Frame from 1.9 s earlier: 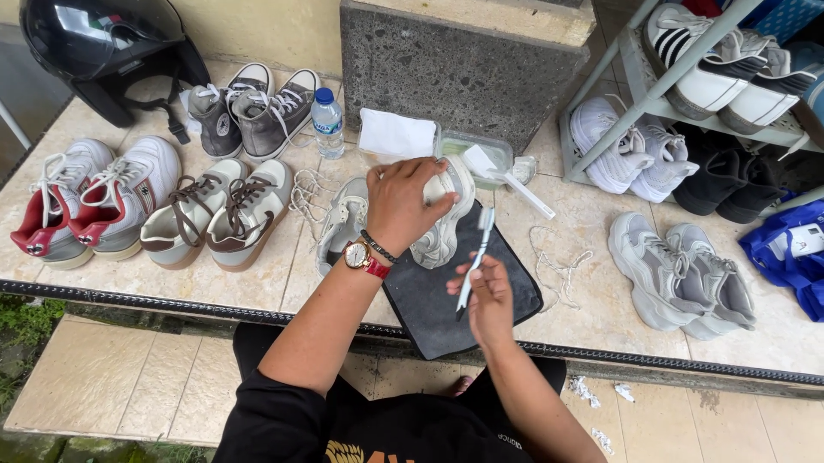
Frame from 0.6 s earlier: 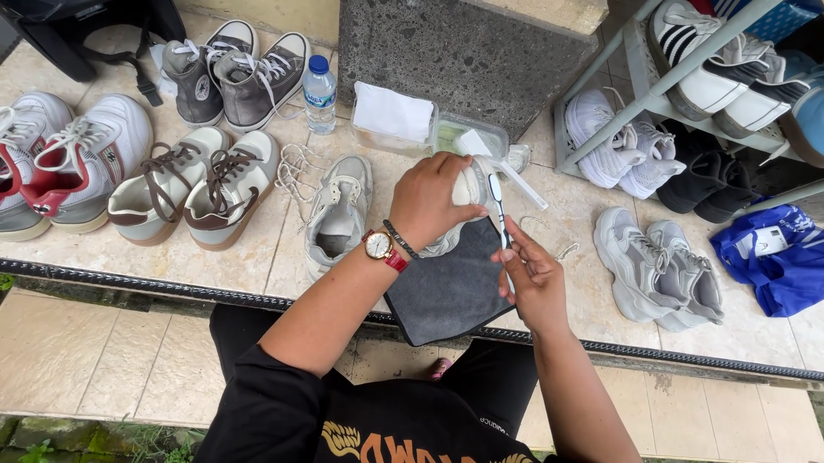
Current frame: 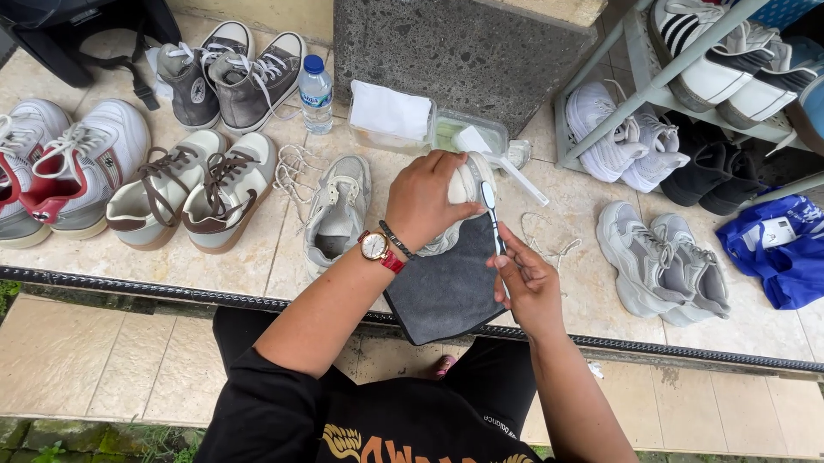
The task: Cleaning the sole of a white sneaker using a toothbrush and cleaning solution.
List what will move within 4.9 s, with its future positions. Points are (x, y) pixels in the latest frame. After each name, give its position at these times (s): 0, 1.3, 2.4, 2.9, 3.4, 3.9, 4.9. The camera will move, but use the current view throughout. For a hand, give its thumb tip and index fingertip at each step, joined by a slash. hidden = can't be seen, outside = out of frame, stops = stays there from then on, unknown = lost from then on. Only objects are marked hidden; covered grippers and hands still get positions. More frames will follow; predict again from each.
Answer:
left hand: (476, 208)/(462, 160) (476, 204)/(460, 152) (465, 195)/(446, 145) (466, 194)/(447, 144) (474, 198)/(455, 148) stops
right hand: (499, 260)/(502, 227) (499, 255)/(502, 223) (497, 252)/(500, 221) (497, 254)/(500, 222) (500, 250)/(502, 219) (497, 251)/(500, 220) (495, 244)/(500, 213)

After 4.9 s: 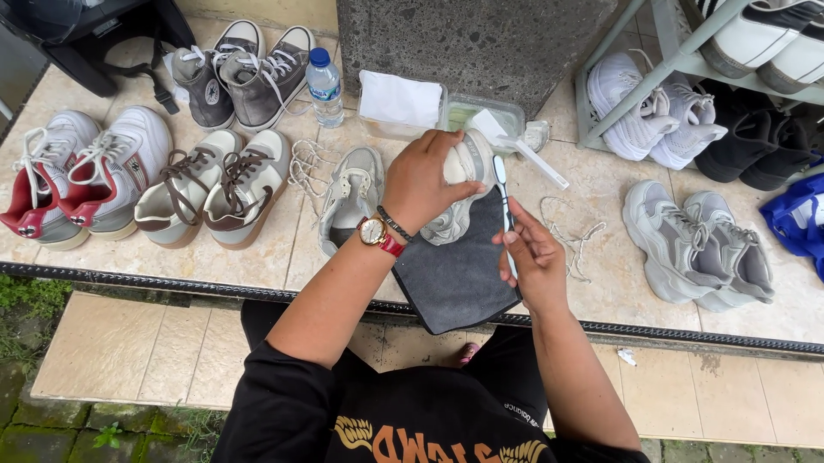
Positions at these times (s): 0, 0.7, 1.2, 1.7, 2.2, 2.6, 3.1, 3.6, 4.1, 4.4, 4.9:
white and grey unlaced sneaker: (456, 189) (463, 194) (459, 192) (458, 189) (460, 190) (462, 192) (460, 190) (459, 186) (465, 200) (454, 197) (453, 207)
white and blue toothbrush: (507, 216) (505, 200) (502, 206) (499, 211) (510, 216) (510, 215) (508, 220) (506, 226) (535, 203) (538, 220) (524, 225)
left hand: (479, 187)/(460, 136) (493, 200)/(477, 147) (489, 193)/(469, 141) (483, 186)/(462, 135) (487, 189)/(467, 137) (489, 193)/(471, 141) (487, 189)/(468, 138) (480, 183)/(459, 132) (488, 213)/(489, 155) (467, 207)/(475, 151) (462, 221)/(485, 166)
right hand: (507, 233)/(511, 201) (506, 216)/(510, 183) (503, 223)/(507, 191) (500, 229)/(504, 197) (511, 234)/(516, 202) (511, 234)/(515, 201) (507, 238)/(511, 205) (505, 243)/(509, 211) (536, 217)/(540, 187) (539, 232)/(532, 213) (532, 225)/(519, 219)

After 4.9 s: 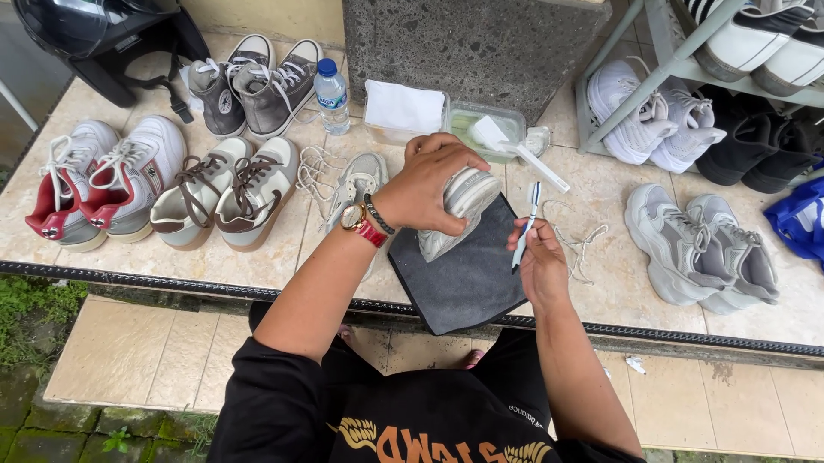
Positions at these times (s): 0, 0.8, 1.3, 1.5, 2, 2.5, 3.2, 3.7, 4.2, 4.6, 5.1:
white and blue toothbrush: (525, 228) (546, 193) (495, 158) (482, 153) (483, 149) (489, 151) (479, 232) (491, 212) (491, 212) (477, 227) (484, 223)
left hand: (463, 222)/(485, 169) (444, 207)/(469, 159) (445, 174)/(463, 163) (445, 182)/(462, 169) (451, 185)/(464, 172) (453, 183)/(466, 172) (464, 158)/(483, 156) (461, 159)/(480, 158) (454, 156)/(478, 158) stops
right hand: (533, 227)/(520, 222) (543, 192)/(547, 189) (497, 166)/(497, 156) (485, 158)/(483, 150) (484, 156)/(484, 147) (489, 169)/(490, 158) (481, 244)/(481, 226) (490, 223)/(491, 205) (493, 223)/(491, 205) (481, 235)/(476, 216) (490, 233)/(482, 212)

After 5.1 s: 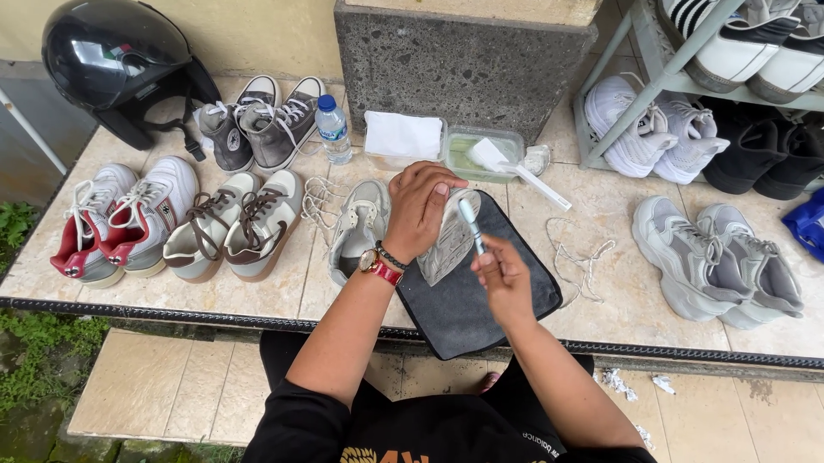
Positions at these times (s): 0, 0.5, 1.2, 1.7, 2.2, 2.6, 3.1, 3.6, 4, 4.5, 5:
white and blue toothbrush: (479, 246) (488, 239) (488, 239) (493, 235) (476, 243) (470, 244) (478, 243) (465, 255) (479, 240) (479, 239) (503, 231)
right hand: (485, 255)/(476, 235) (492, 250)/(486, 231) (493, 252)/(486, 231) (499, 247)/(492, 227) (479, 251)/(473, 236) (473, 252)/(465, 240) (480, 249)/(472, 238) (468, 261)/(459, 249) (481, 246)/(473, 236) (482, 246)/(472, 235) (510, 232)/(499, 223)

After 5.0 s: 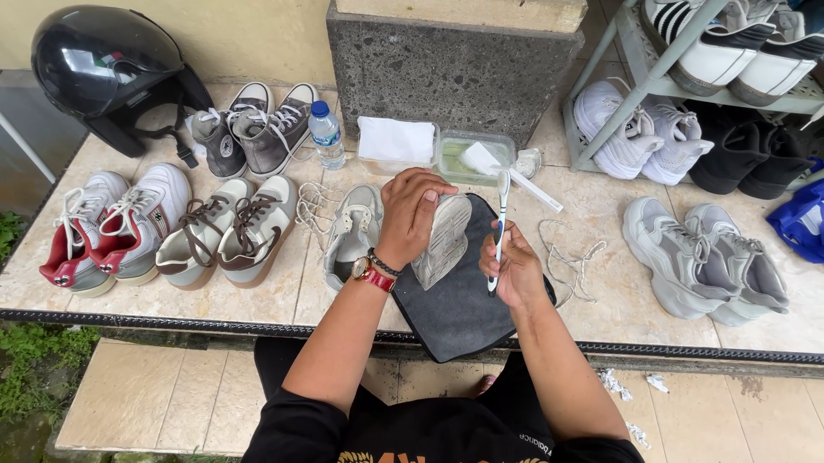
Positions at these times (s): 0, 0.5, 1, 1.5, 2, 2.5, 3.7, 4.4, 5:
white and blue toothbrush: (498, 231) (477, 174) (475, 170) (479, 170) (478, 168) (477, 187) (483, 225) (488, 224) (485, 233)
right hand: (505, 233)/(494, 224) (476, 180)/(480, 172) (479, 176)/(474, 169) (483, 180)/(483, 170) (481, 183)/(482, 170) (479, 201)/(478, 193) (485, 226)/(474, 225) (493, 228)/(482, 227) (489, 238)/(479, 237)

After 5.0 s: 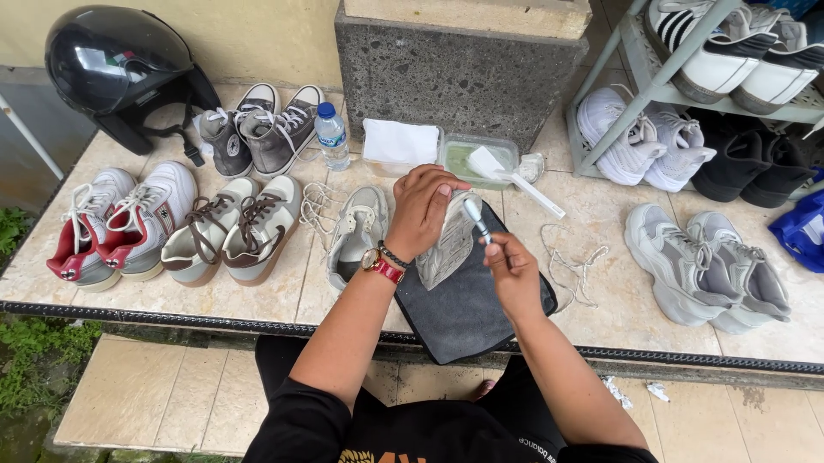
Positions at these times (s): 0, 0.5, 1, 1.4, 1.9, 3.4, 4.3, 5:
white and blue toothbrush: (487, 238) (474, 241) (462, 247) (478, 232) (480, 231) (473, 240) (469, 243) (466, 243)
right hand: (491, 243)/(480, 242) (476, 244)/(467, 242) (462, 247)/(454, 245) (480, 236)/(471, 234) (482, 237)/(471, 237) (474, 243)/(464, 242) (468, 245)/(459, 245) (467, 248)/(456, 249)

